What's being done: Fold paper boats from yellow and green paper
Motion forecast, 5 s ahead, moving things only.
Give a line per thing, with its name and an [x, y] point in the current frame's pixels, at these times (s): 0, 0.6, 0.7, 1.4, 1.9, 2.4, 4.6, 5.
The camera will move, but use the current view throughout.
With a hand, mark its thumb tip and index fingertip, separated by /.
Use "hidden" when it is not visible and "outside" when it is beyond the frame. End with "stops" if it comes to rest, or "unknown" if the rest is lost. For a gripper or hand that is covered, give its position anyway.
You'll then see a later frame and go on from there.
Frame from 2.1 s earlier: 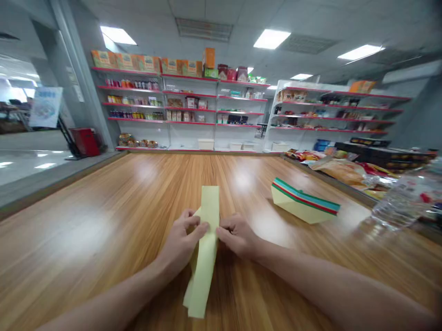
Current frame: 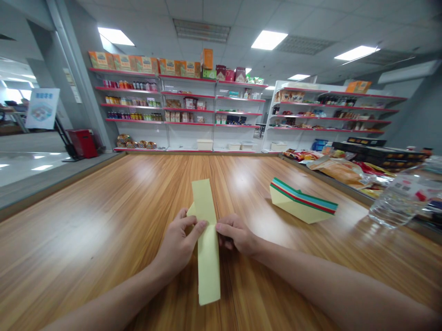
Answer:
folded yellow paper: [206, 226] [206, 227] [207, 229] [206, 227] [205, 225] [203, 224] [204, 219] [205, 215]
left hand: [205, 220]/[205, 237] [207, 222]/[203, 240] [208, 222]/[203, 241] [207, 221]/[204, 240] [206, 220]/[201, 241] [205, 219]/[201, 239] [206, 216]/[204, 226] [209, 219]/[209, 233]

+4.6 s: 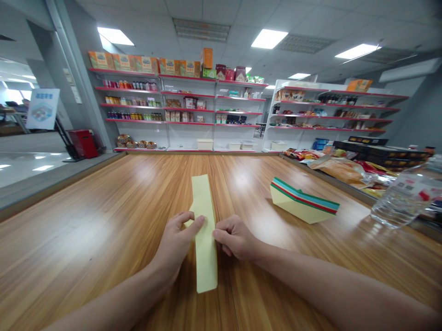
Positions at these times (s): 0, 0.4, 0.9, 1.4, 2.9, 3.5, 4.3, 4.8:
folded yellow paper: [204, 220] [205, 216] [204, 218] [206, 216] [207, 210] [205, 207] [203, 204] [203, 203]
left hand: [205, 217]/[204, 227] [209, 219]/[209, 234] [208, 219]/[208, 237] [209, 220]/[206, 234] [212, 224]/[212, 238] [209, 223]/[210, 241] [209, 221]/[207, 241] [213, 223]/[221, 240]
right hand: [212, 233]/[225, 249] [217, 224]/[219, 246] [211, 231]/[221, 250] [211, 232]/[225, 250] [213, 227]/[219, 243] [212, 233]/[218, 248] [214, 237]/[221, 251] [218, 223]/[222, 243]

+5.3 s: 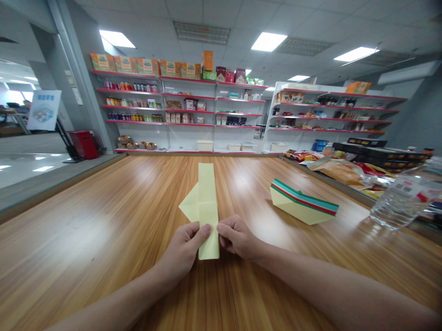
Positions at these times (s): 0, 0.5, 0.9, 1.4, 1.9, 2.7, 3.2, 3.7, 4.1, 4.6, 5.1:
folded yellow paper: [204, 204] [203, 204] [202, 203] [200, 202] [197, 200] [196, 199] [193, 199] [195, 199] [203, 205] [207, 210] [207, 213]
left hand: [213, 227]/[219, 242] [213, 225]/[218, 241] [212, 223]/[215, 241] [210, 224]/[209, 241] [209, 223]/[208, 239] [207, 222]/[207, 239] [206, 219]/[203, 237] [206, 220]/[202, 238] [212, 227]/[212, 246] [215, 232]/[218, 250] [211, 225]/[209, 240]
right hand: [216, 227]/[225, 247] [215, 226]/[225, 246] [217, 231]/[222, 253] [214, 231]/[225, 250] [213, 236]/[225, 254] [211, 239]/[222, 254] [209, 244]/[221, 258] [210, 245]/[219, 259] [211, 237]/[220, 252] [217, 228]/[223, 244] [215, 228]/[222, 243]

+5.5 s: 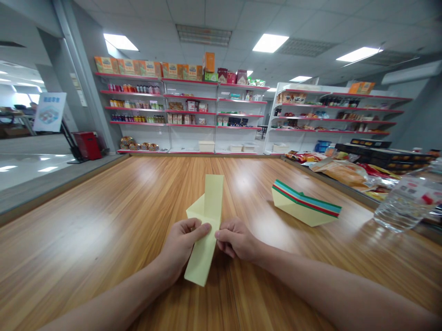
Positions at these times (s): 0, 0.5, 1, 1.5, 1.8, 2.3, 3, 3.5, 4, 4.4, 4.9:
folded yellow paper: [209, 220] [209, 222] [208, 221] [205, 232] [201, 234] [205, 234] [208, 225] [211, 220] [211, 218] [207, 229] [209, 231]
left hand: [211, 224]/[197, 240] [213, 225]/[195, 240] [212, 225]/[196, 239] [211, 223]/[203, 231] [207, 225]/[192, 211] [205, 216]/[209, 223] [221, 237]/[221, 243] [218, 229]/[217, 243] [216, 228]/[217, 247] [205, 214]/[204, 234] [207, 216]/[207, 240]
right hand: [215, 235]/[221, 250] [217, 231]/[222, 246] [216, 222]/[216, 225] [215, 222]/[205, 215] [216, 226]/[205, 219] [215, 223]/[214, 212] [218, 217]/[222, 230] [217, 215]/[225, 233] [213, 226]/[220, 250] [203, 246]/[215, 264] [205, 237]/[216, 261]

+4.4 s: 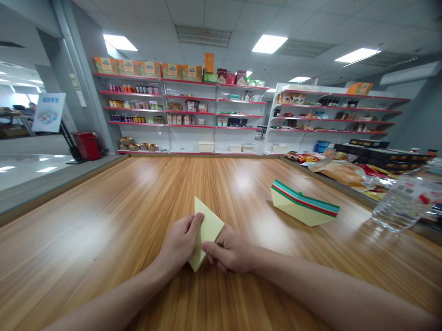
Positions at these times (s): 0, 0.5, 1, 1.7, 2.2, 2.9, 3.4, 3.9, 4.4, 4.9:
folded yellow paper: [207, 229] [208, 231] [214, 225] [223, 205] [229, 204] [202, 228] [197, 239] [202, 244] [206, 253] [202, 251]
left hand: [205, 214]/[203, 234] [206, 216]/[206, 239] [212, 220]/[212, 228] [201, 216]/[200, 220] [201, 215]/[201, 218] [198, 209]/[200, 222] [192, 210]/[191, 232] [200, 211]/[196, 235] [209, 214]/[202, 239] [209, 211]/[201, 237]
right hand: [203, 246]/[215, 264] [204, 237]/[215, 260] [222, 204]/[224, 225] [214, 212]/[222, 220] [215, 217]/[223, 221] [197, 250]/[212, 275] [195, 283]/[210, 288] [196, 301]/[196, 308] [197, 276]/[201, 304] [202, 250]/[212, 290]

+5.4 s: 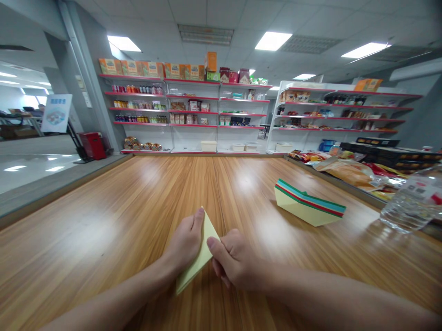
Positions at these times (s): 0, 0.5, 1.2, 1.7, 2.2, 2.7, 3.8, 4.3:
folded yellow paper: [204, 247] [212, 259] [211, 257] [206, 240] [213, 212] [210, 207] [213, 228] [212, 231]
left hand: [210, 210]/[204, 234] [218, 217]/[211, 243] [210, 215]/[207, 241] [197, 210]/[198, 231] [201, 214]/[202, 203] [198, 207]/[204, 215] [204, 212]/[211, 220] [208, 220]/[213, 225]
right hand: [208, 239]/[221, 281] [205, 276]/[212, 306] [200, 294]/[209, 308] [202, 284]/[218, 297] [228, 210]/[234, 224] [235, 198]/[229, 224] [217, 219]/[220, 238] [219, 223]/[220, 240]

